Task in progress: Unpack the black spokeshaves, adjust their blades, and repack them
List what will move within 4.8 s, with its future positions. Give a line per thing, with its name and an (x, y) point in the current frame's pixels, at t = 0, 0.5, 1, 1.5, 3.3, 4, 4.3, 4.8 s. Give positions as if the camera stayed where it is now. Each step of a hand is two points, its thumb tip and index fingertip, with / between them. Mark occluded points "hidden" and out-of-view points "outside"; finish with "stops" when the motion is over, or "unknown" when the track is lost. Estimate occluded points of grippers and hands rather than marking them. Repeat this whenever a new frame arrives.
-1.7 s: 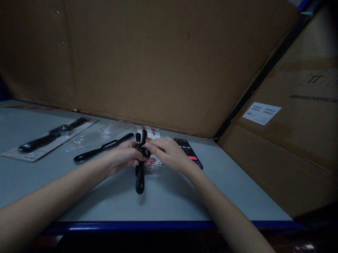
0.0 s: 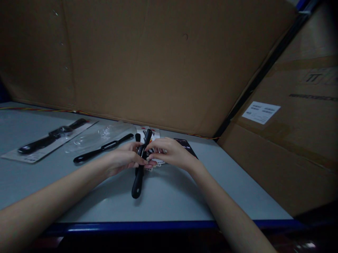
black spokeshave: (143, 157) (144, 156) (144, 156) (138, 169) (162, 139) (164, 134) (167, 133) (160, 149)
clear plastic blister shell: (93, 137) (93, 137) (93, 137) (93, 137) (96, 118) (138, 135) (135, 148) (134, 168)
left hand: (150, 165)/(152, 149) (153, 165)/(153, 144) (152, 161)/(151, 142) (143, 176)/(157, 163) (107, 115)/(108, 107) (139, 122)/(152, 125) (144, 128)/(153, 137) (151, 142)/(154, 153)
right hand: (150, 158)/(147, 152) (149, 149)/(154, 151) (150, 148)/(151, 146) (142, 173)/(147, 169) (177, 127)/(173, 132) (180, 126)/(179, 131) (185, 121)/(177, 129) (170, 126)/(163, 135)

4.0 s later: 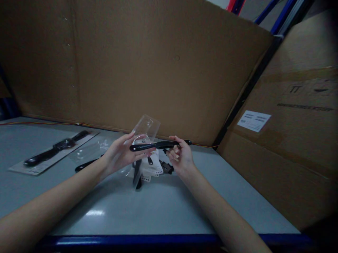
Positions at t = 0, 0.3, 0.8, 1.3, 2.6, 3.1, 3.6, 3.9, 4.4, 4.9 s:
black spokeshave: (161, 145) (163, 144) (157, 159) (154, 144) (126, 149) (128, 154) (131, 156) (119, 141) (117, 139) (116, 139)
clear plastic blister shell: (136, 146) (134, 158) (132, 178) (136, 158) (126, 151) (128, 159) (131, 159) (120, 144) (117, 142) (116, 140)
yellow and white backing card: (151, 161) (151, 161) (151, 161) (151, 161) (151, 155) (159, 142) (181, 129) (182, 162) (187, 198) (187, 197)
left hand: (137, 134)/(149, 137) (142, 140)/(151, 147) (148, 152)/(151, 163) (138, 138)/(146, 148) (131, 147)/(132, 141) (136, 153)/(139, 147) (138, 155)/(142, 148) (125, 139)/(125, 136) (121, 137)/(122, 134) (118, 135)/(121, 133)
right hand: (176, 137)/(174, 141) (180, 132)/(173, 139) (166, 137)/(160, 146) (155, 147)/(156, 147) (152, 163)/(159, 150) (172, 137)/(164, 141) (189, 128)/(190, 128) (185, 126)/(184, 130) (148, 159)/(147, 152) (150, 160)/(145, 156)

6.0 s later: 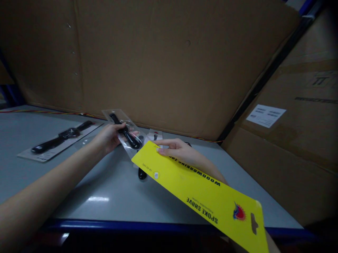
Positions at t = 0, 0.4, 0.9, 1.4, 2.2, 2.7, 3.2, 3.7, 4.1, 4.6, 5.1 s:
black spokeshave: (124, 130) (123, 129) (127, 130) (109, 124) hidden hidden hidden hidden hidden (95, 94) (69, 130)
clear plastic blister shell: (125, 132) (124, 131) (127, 128) (108, 122) hidden hidden (128, 139) (116, 123) (107, 111) (95, 95) (67, 132)
yellow and white backing card: (198, 193) (198, 193) (173, 185) (153, 157) (128, 131) (132, 136) (132, 138) (131, 141) (132, 135) (98, 97) (64, 134)
left hand: (126, 126)/(129, 123) (125, 125)/(128, 123) (140, 133)/(140, 131) (126, 124)/(125, 121) (131, 128)/(132, 126) (138, 133)/(136, 126) (119, 121)/(120, 118) (114, 118)/(115, 116) (134, 130)/(132, 124) (103, 104)/(105, 81) (100, 127)/(95, 116)
right hand: (158, 153)/(149, 144) (158, 151)/(150, 143) (150, 145)/(152, 139) (160, 168)/(152, 154) (150, 147)/(153, 154) (153, 160)/(148, 151) (159, 159)/(151, 147) (154, 156)/(153, 152) (151, 147)/(153, 145) (156, 138)/(154, 140) (157, 137)/(155, 140)

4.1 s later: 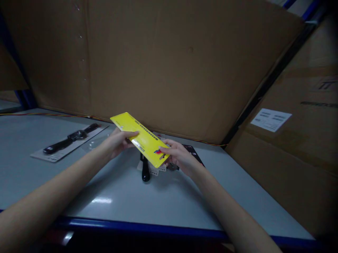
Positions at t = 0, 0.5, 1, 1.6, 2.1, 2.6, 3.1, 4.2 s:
black spokeshave: hidden (107, 99) (81, 132) (88, 136) (94, 137) stops
clear plastic blister shell: (117, 114) (107, 100) (78, 134) (84, 137) (87, 139) stops
yellow and white backing card: (140, 138) (109, 102) (76, 136) (81, 140) (85, 142) stops
black spokeshave: hidden (119, 147) (119, 147) (119, 147) (119, 147) (118, 148) (119, 148) (130, 140)
flat steel blade: hidden hidden hidden hidden (173, 164) (173, 164) (173, 164) (165, 147)
left hand: (140, 133)/(138, 127) (112, 108)/(114, 87) (107, 130)/(103, 118) (110, 132)/(102, 128) (137, 133)/(132, 133) (132, 146)/(120, 145) (127, 146)/(126, 144) (144, 133)/(139, 138)
right hand: (157, 150)/(158, 148) (161, 141)/(159, 143) (162, 140)/(161, 143) (162, 142)/(161, 143) (169, 145)/(173, 148) (160, 153)/(168, 156) (174, 162)/(177, 156) (167, 148)/(167, 146)

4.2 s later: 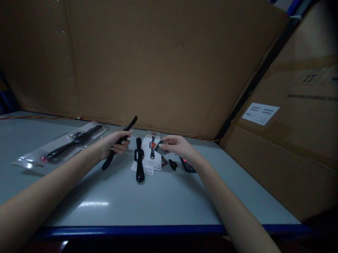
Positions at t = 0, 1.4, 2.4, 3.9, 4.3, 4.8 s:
black spokeshave: (120, 141) (137, 154) (139, 152) (138, 153) (140, 155) (143, 158)
flat steel blade: (158, 146) (142, 150) (142, 149) (143, 150) hidden hidden
small black cap plate: (173, 164) (173, 164) (167, 149) (139, 152) (142, 154) (144, 157)
small metal thumb screw: hidden hidden hidden hidden (169, 147) (148, 150)
left hand: (135, 133)/(129, 139) (147, 149)/(149, 145) (142, 144)/(147, 144) (144, 149)/(144, 141) (144, 150)/(148, 148) (147, 156)/(152, 150)
right hand: (160, 148)/(160, 146) (165, 137)/(169, 137) (164, 153)/(164, 147) (169, 151)/(172, 149) (169, 144)/(170, 146) (147, 149)/(150, 151)

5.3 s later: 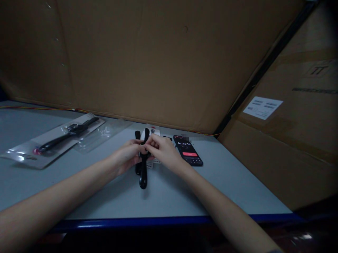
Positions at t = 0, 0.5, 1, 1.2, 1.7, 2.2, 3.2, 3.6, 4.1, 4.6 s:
left hand: (149, 153)/(153, 144) (149, 150)/(155, 144) (151, 157)/(149, 142) (151, 154)/(150, 143) (147, 143)/(151, 140) (146, 143)/(148, 138) (146, 153)/(155, 142) (151, 157)/(153, 142) (151, 156)/(153, 142) (149, 153)/(152, 141)

